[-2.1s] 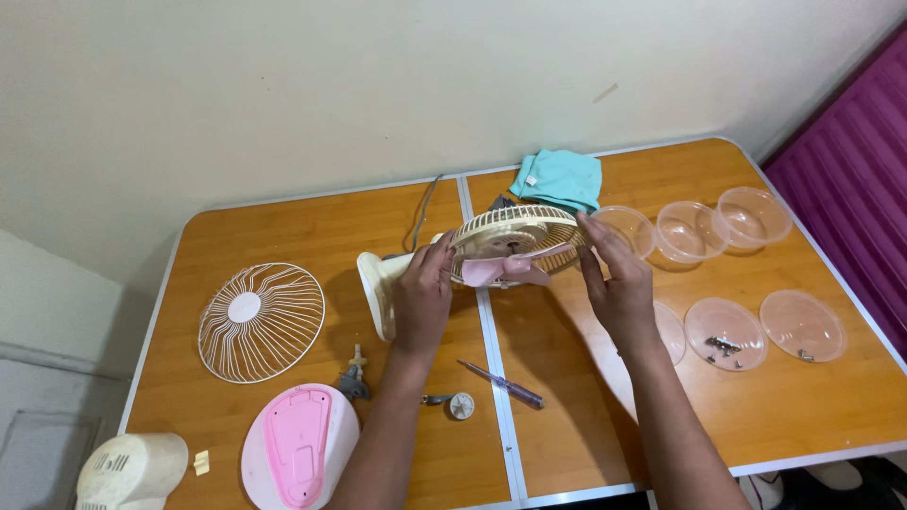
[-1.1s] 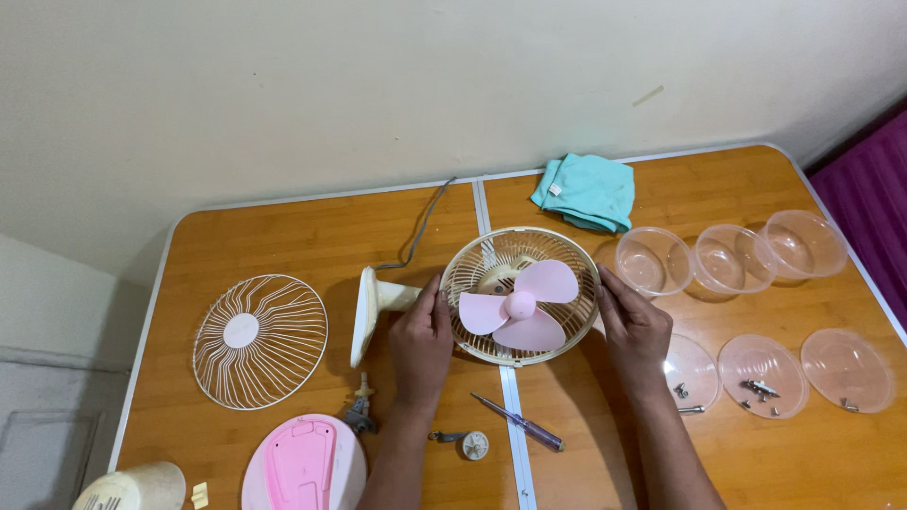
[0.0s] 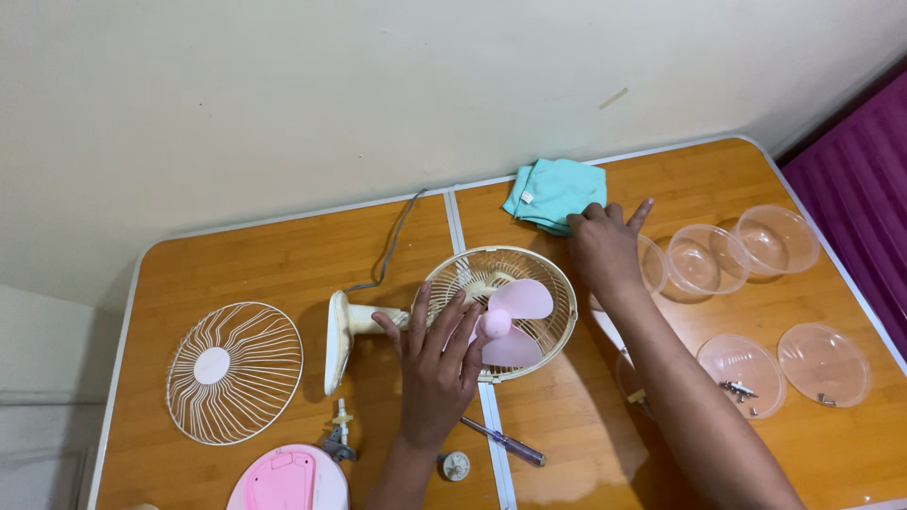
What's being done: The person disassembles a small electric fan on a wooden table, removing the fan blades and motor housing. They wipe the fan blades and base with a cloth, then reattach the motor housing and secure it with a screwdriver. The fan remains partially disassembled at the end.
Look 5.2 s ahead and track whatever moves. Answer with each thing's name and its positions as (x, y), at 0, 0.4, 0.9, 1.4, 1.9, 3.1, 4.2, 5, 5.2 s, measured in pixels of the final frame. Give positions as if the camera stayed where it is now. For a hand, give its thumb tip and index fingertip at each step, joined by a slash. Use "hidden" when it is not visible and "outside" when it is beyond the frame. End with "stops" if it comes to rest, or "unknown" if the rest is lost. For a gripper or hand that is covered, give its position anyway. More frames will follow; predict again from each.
teal cloth: (557, 193) (549, 209) (568, 233) (567, 231) (554, 349) (492, 395) (457, 391) (521, 356) (509, 362)
left hand: (481, 338)/(476, 308) (490, 330)/(492, 298) (530, 309)/(531, 272) (568, 324)/(561, 291) (536, 406)/(525, 401) (428, 386)/(419, 350) (412, 344)/(442, 329) (448, 338)/(453, 319) (448, 335)/(455, 319)
right hand: (583, 235)/(576, 228) (573, 220)/(574, 216) (608, 207)/(612, 194) (599, 299)/(605, 286) (582, 413)/(612, 356) (516, 417)/(496, 398) (479, 415)/(450, 397) (502, 402)/(489, 369) (492, 408)/(473, 383)

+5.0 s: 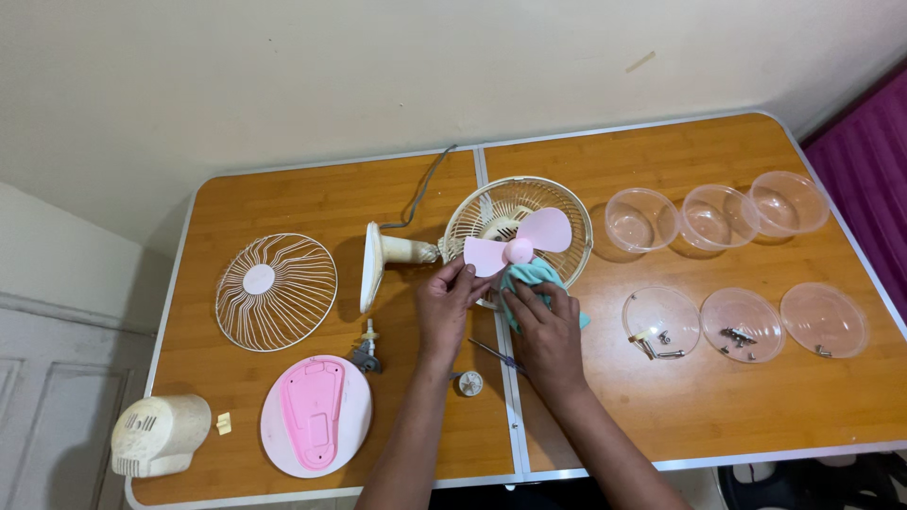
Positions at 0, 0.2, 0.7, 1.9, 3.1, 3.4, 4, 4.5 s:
teal cloth: (536, 282) (524, 290) (561, 237) (556, 260) (489, 299) (481, 310) (465, 338) (475, 361)
left hand: (470, 267)/(474, 253) (470, 266)/(477, 254) (468, 268)/(471, 252) (471, 268)/(472, 250) (463, 300)/(465, 267) (474, 316)/(464, 277) (448, 344)/(467, 324) (478, 368)/(487, 353)
right hand: (516, 322)/(506, 289) (506, 328)/(491, 303) (560, 264)/(556, 245) (565, 265)/(563, 240) (507, 298)/(507, 275) (500, 304)/(495, 279) (472, 371)/(469, 321) (491, 395)/(483, 346)

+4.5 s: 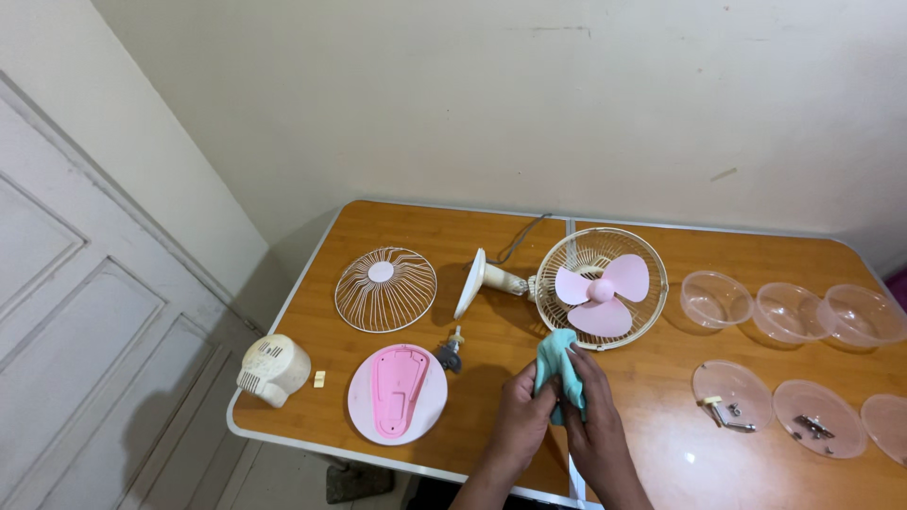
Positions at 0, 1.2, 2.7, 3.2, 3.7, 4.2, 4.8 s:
teal cloth: (558, 368) (550, 421) (389, 364) (387, 415) (404, 355) (387, 415) (381, 397)
left hand: (559, 377)/(568, 366) (538, 395)/(533, 417) (409, 428)/(343, 392) (426, 437)/(342, 392) (431, 434)/(339, 391) (412, 429)/(338, 392) (423, 432)/(346, 390)
right hand: (567, 403)/(571, 352) (560, 416)/(560, 409) (406, 387)/(388, 366) (416, 432)/(391, 421) (422, 373)/(401, 360) (401, 425)/(390, 412) (403, 415)/(383, 397)

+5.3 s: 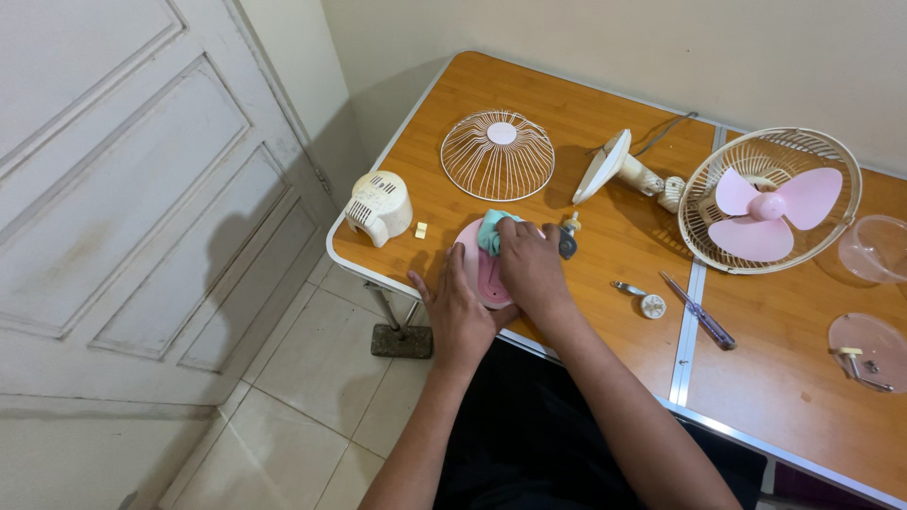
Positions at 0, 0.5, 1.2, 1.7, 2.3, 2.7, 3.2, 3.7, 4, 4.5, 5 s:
cream desk fan with pink blades: (760, 203) (760, 203) (760, 203) (760, 203) (760, 203) (760, 203) (760, 203) (760, 203) (760, 203) (760, 203) (768, 227)
teal cloth: (493, 231) (510, 243) (555, 291) (656, 336) (855, 337) outside outside (863, 198) (833, 201) stops
left hand: (528, 304)/(453, 245) (534, 308)/(456, 246) (564, 327)/(534, 264) (653, 353)/(680, 295) (886, 357)/outside outside outside (864, 159)/(871, 161) (854, 177)/(837, 179) (856, 157)/(840, 156) (724, 197)/(725, 179)
right hand: (505, 247)/(505, 237) (525, 247)/(529, 237) (573, 318)/(564, 277) (682, 339)/(692, 303) (874, 351)/(856, 323) outside outside (897, 188)/(889, 177) (857, 198)/(848, 184) (897, 210)/(900, 188) (839, 250)/(870, 215)

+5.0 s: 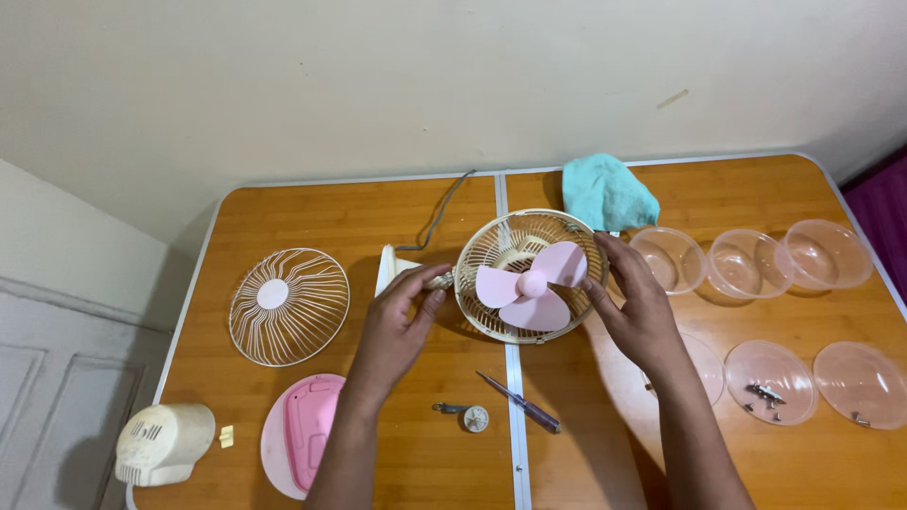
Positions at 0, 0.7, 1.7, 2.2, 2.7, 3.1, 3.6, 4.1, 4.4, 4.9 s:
cream desk fan with pink blades: (524, 278) (524, 283) (529, 319) (522, 296) (524, 295) (524, 296) (526, 294) stops
left hand: (446, 292)/(449, 264) (479, 323)/(441, 274) (471, 367)/(474, 325) (486, 318)/(471, 288) (457, 317)/(474, 293) (473, 303)/(476, 297) (486, 308)/(474, 275) (477, 316)/(467, 280) (422, 372)/(423, 346) (353, 385)/(343, 360)
right hand: (586, 283)/(599, 236) (602, 284)/(605, 261) (601, 320)/(614, 328) (598, 311)/(598, 308) (601, 318)/(597, 312) (603, 311)/(599, 310) (604, 326)/(600, 317) (599, 321)/(598, 314) (580, 339)/(578, 336) (422, 390)/(410, 374)

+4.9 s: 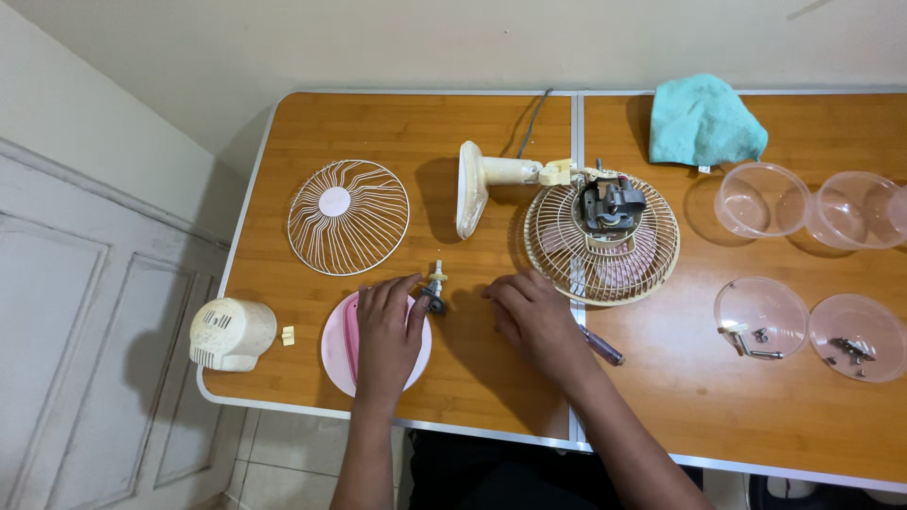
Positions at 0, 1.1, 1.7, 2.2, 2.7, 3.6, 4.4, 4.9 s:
white plastic gear shaft: (438, 275) (494, 250) (617, 246) (626, 231) (627, 227) (627, 217) stops
dark grey gearbox cover: (432, 302) hidden (483, 291) stops
left hand: (426, 300)/(417, 275) (489, 275)/(490, 246) (622, 285)/(627, 238) (639, 260)/(639, 225) (643, 253)/(639, 219) (646, 235)/(619, 189) (646, 236)/(624, 195) (633, 236)/(624, 193)
right hand: (497, 310)/(487, 293) (506, 262)/(512, 250) (648, 252)/(650, 237) (657, 238)/(662, 224) (659, 230)/(664, 218) (653, 220)/(660, 200) stops

